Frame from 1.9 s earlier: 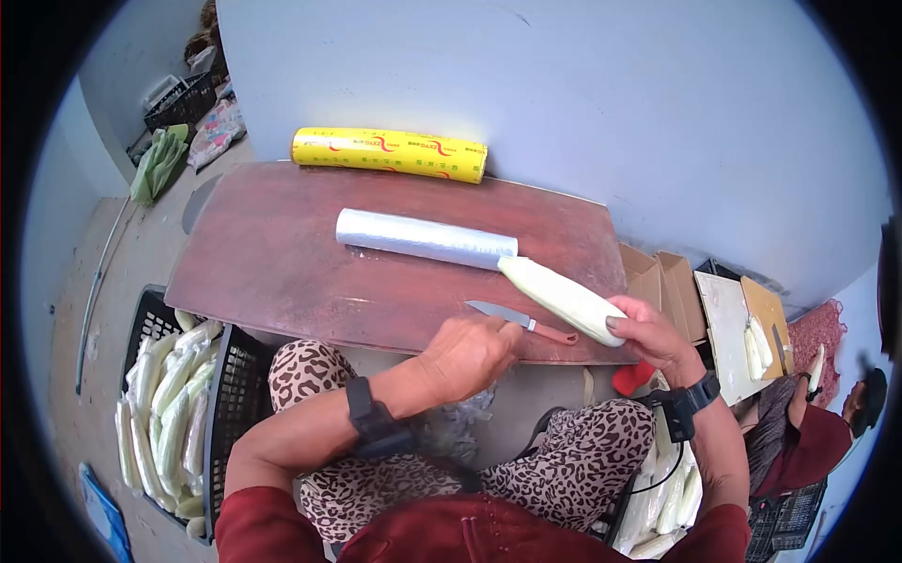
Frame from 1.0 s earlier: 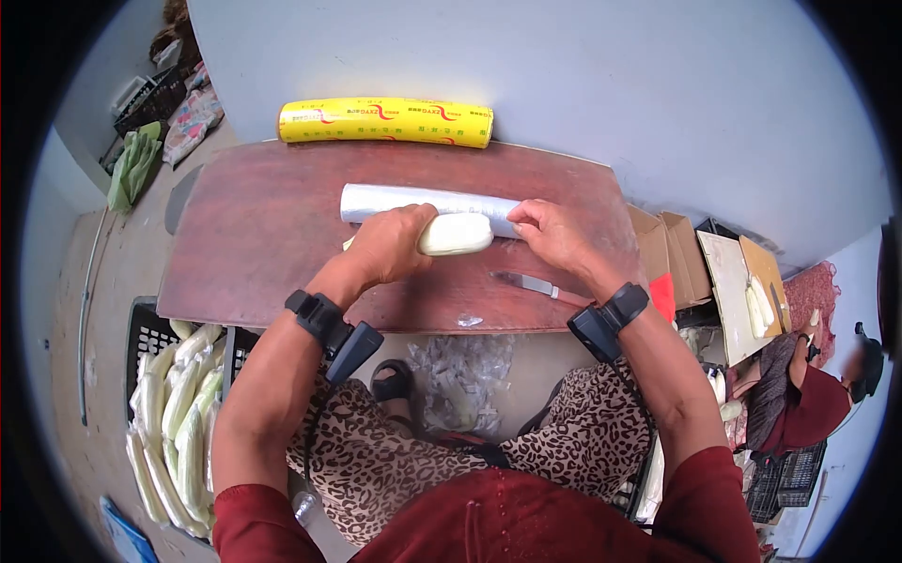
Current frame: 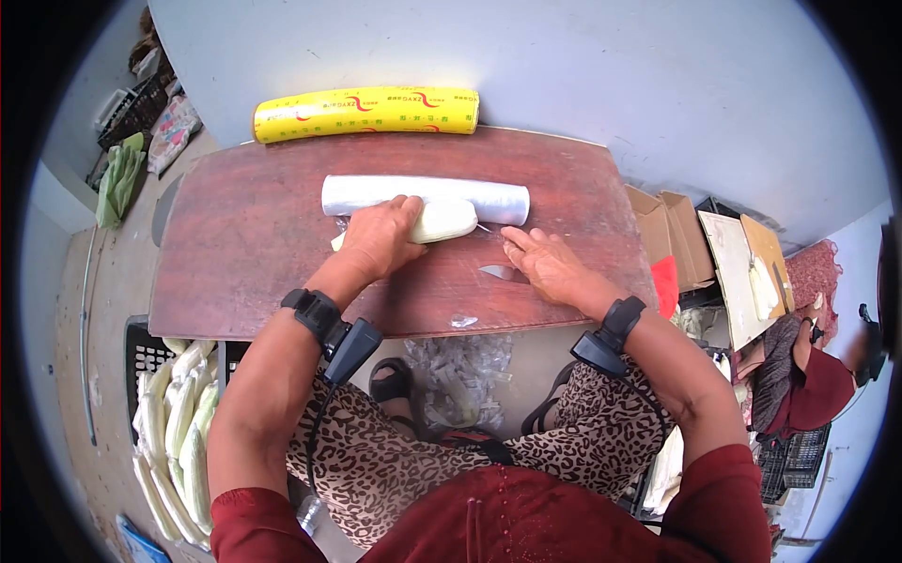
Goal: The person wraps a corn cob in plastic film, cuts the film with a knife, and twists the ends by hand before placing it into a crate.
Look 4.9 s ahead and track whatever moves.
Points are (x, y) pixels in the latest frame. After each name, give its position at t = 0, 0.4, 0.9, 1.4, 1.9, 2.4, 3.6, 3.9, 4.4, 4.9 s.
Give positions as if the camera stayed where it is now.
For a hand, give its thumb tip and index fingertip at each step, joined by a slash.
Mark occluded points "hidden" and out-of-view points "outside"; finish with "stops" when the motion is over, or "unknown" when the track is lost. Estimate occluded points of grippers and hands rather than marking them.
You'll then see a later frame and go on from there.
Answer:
pale corn cob: (414, 225) (414, 238) (427, 241) (437, 237) (439, 217) (442, 217) (443, 214) (443, 209) (443, 208) (443, 221)
left hand: (417, 248)/(413, 210) (417, 264)/(415, 225) (428, 264)/(430, 227) (439, 260)/(449, 216) (442, 239)/(439, 209) (414, 203)/(405, 187) (346, 224)/(347, 232) (352, 220)/(351, 227) (349, 223)/(350, 226) (344, 232)/(344, 236)
right hand: (524, 264)/(509, 247) (530, 267)/(514, 255) (528, 265)/(518, 256) (529, 270)/(520, 257) (527, 266)/(519, 257) (489, 236)/(478, 210) (486, 231)/(485, 203) (493, 219)/(483, 194) (481, 224)/(475, 192) (487, 233)/(474, 203)

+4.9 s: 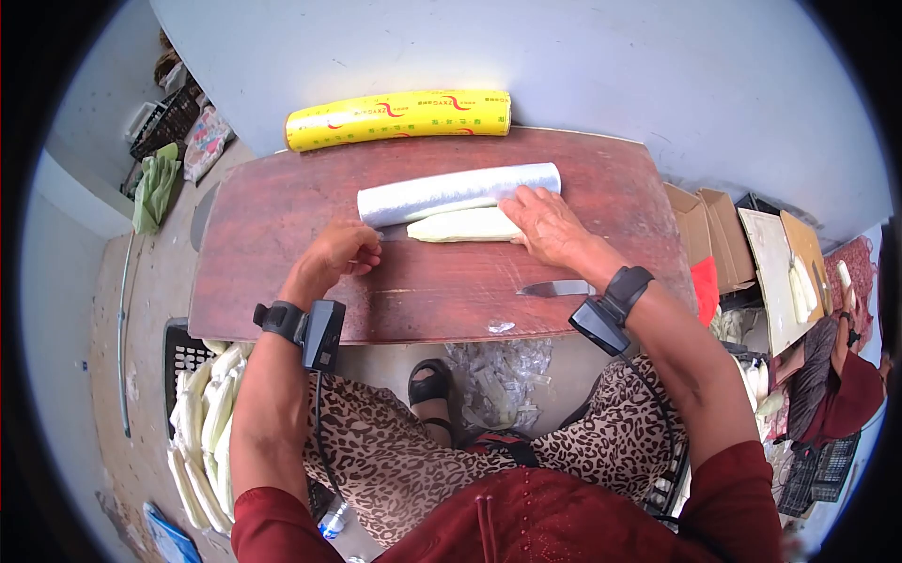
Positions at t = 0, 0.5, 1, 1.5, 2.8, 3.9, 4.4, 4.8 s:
pale corn cob: (475, 225) (475, 231) (479, 226) (479, 219) (464, 212) (464, 264) stops
clear plastic film roll: (459, 190) (462, 192) (458, 191) (458, 170) (470, 208) stops
left hand: (376, 239)/(377, 242) (401, 227)/(403, 216) (450, 256)/(448, 224) (449, 244)/(448, 212) (442, 240)/(438, 201) (434, 278)/(429, 254) (437, 264)/(428, 257) (358, 226)/(357, 227)
right hand: (519, 236)/(505, 207) (518, 235)/(500, 209) (494, 204)/(496, 183) (478, 179)/(477, 154) (497, 231)/(485, 195) (499, 277)/(491, 253) (499, 261)/(491, 252) (499, 261)/(496, 255)

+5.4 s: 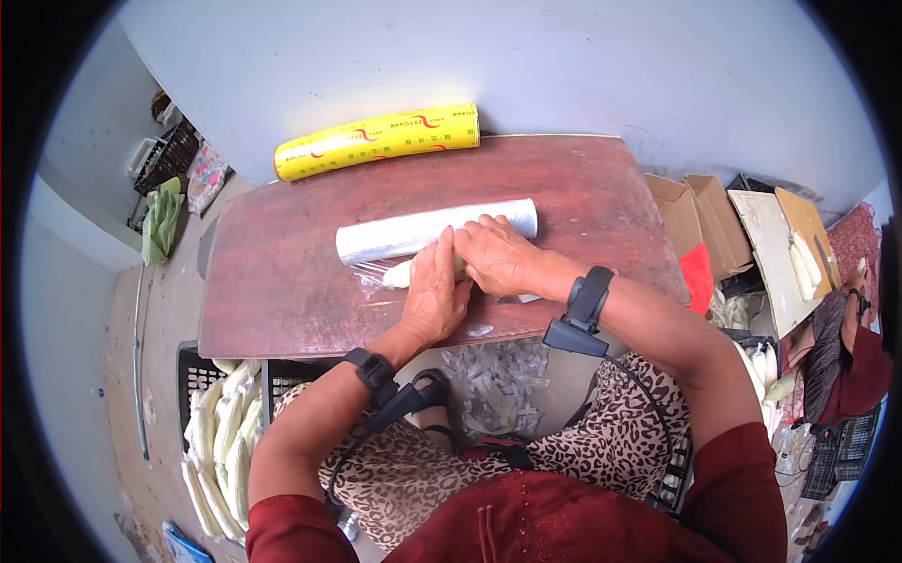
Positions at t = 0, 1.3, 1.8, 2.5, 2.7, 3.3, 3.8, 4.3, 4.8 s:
left hand: (462, 284)/(447, 228) (474, 273)/(459, 238) (473, 275)/(460, 239) (471, 276)/(460, 241) (471, 277)/(461, 240) (464, 272)/(455, 245) (390, 281)/(386, 269) (330, 273)/(327, 267) (360, 272)/(358, 271)
right hand: (472, 264)/(468, 247) (507, 236)/(516, 233) (523, 222)/(529, 218) (521, 237)/(526, 234) (529, 236)/(530, 232) (478, 289)/(460, 248) (474, 262)/(463, 240) (476, 268)/(464, 246) (481, 270)/(464, 240)

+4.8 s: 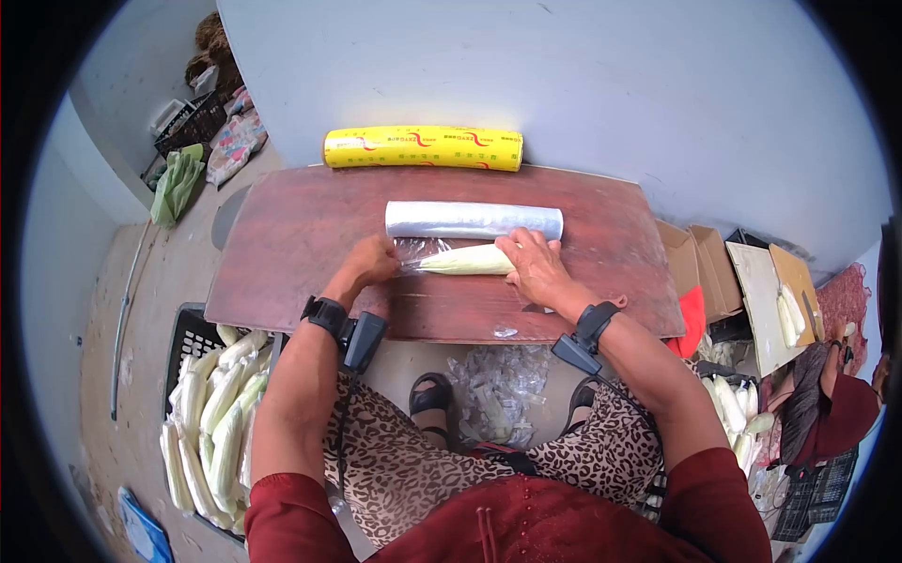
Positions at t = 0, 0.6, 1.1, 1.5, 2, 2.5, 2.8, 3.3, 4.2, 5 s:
clear plastic film roll: (474, 220) (474, 220) (474, 220) (480, 223) (482, 205) (481, 183) (494, 201) stops
left hand: (395, 264)/(391, 263) (435, 242)/(433, 229) (488, 287)/(482, 256) (483, 283)/(486, 253) (485, 278)/(486, 246) (485, 278)/(481, 246) (484, 278)/(482, 243) (481, 276)/(477, 241) (455, 289)/(444, 259) (370, 242)/(369, 241)
right hand: (511, 278)/(501, 249) (511, 282)/(500, 248) (513, 283)/(501, 255) (508, 268)/(512, 250) (517, 216)/(511, 205) (518, 214)/(513, 196) (536, 266)/(528, 244) (572, 252)/(575, 248) (504, 282)/(503, 252) (504, 294)/(506, 266)

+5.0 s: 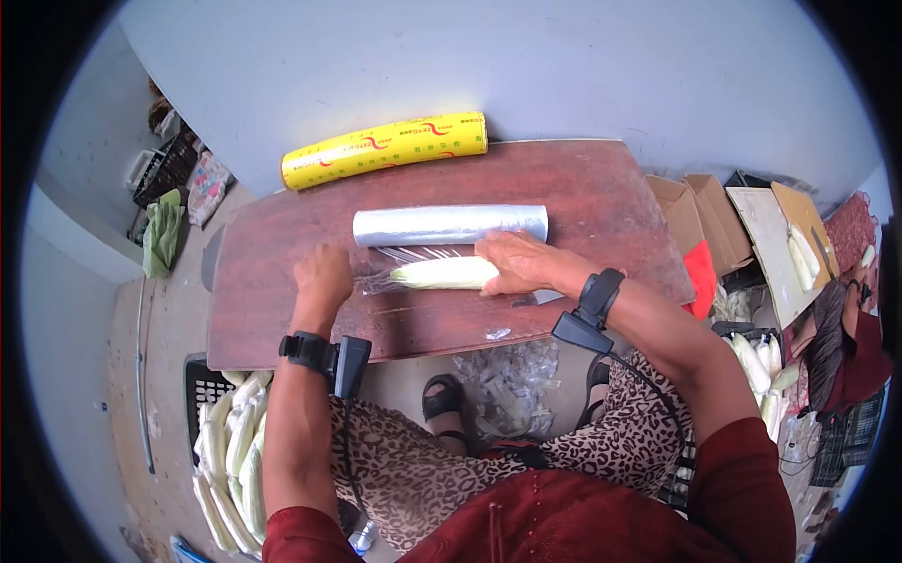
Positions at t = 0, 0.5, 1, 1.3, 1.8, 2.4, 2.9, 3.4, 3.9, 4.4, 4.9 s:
clear plastic film roll: (450, 224) (450, 224) (458, 218) (458, 201) (452, 196) stops
small knife with reddish handle: (547, 297) (547, 297) (547, 297) (547, 297) (547, 297) (564, 293) (577, 293) (590, 271) (500, 217) (434, 221) (413, 230)
left hand: (342, 265)/(341, 263) (467, 295)/(466, 258) (469, 299)/(469, 267) (469, 299)/(470, 264) (468, 300)/(469, 266) (470, 298)/(467, 266) (463, 300)/(465, 258) (435, 300)/(431, 257) (424, 300)/(422, 261) (361, 268)/(353, 272) (370, 268)/(368, 270)
right hand: (488, 294)/(487, 261) (489, 291)/(487, 266) (486, 251)/(487, 242) (493, 219)/(483, 202) (511, 213)/(495, 195) (576, 296)/(573, 267) (596, 300)/(597, 279) (604, 260)/(605, 259) (522, 217)/(521, 213) (458, 219)/(456, 214) (442, 228)/(445, 222)

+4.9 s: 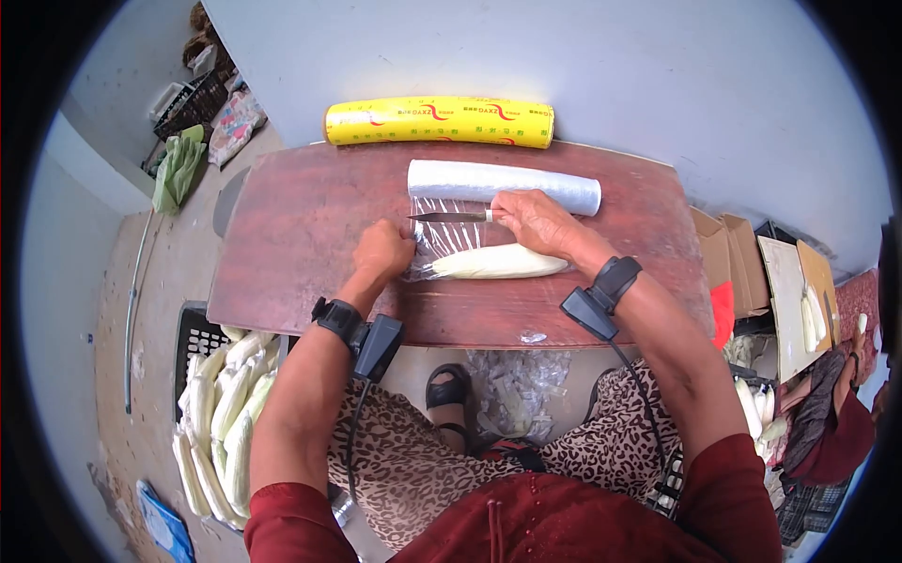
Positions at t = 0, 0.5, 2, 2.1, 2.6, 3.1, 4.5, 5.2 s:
small knife with reddish handle: (479, 217) (475, 223) (497, 233) (502, 235) (517, 237) (524, 239) (678, 292) (596, 240)
left hand: (407, 244)/(402, 244) (399, 248)/(398, 249) (405, 238)/(394, 240) (405, 237)/(393, 240) (416, 232)/(396, 244) (417, 234)/(390, 239) (396, 211)/(383, 217) (523, 292)/(524, 258)
right hand: (497, 218)/(500, 212) (497, 224)/(502, 221) (505, 230)/(509, 232) (505, 229)/(512, 232) (512, 232)/(511, 235) (533, 226)/(531, 231) (683, 283)/(687, 281) (585, 227)/(591, 223)

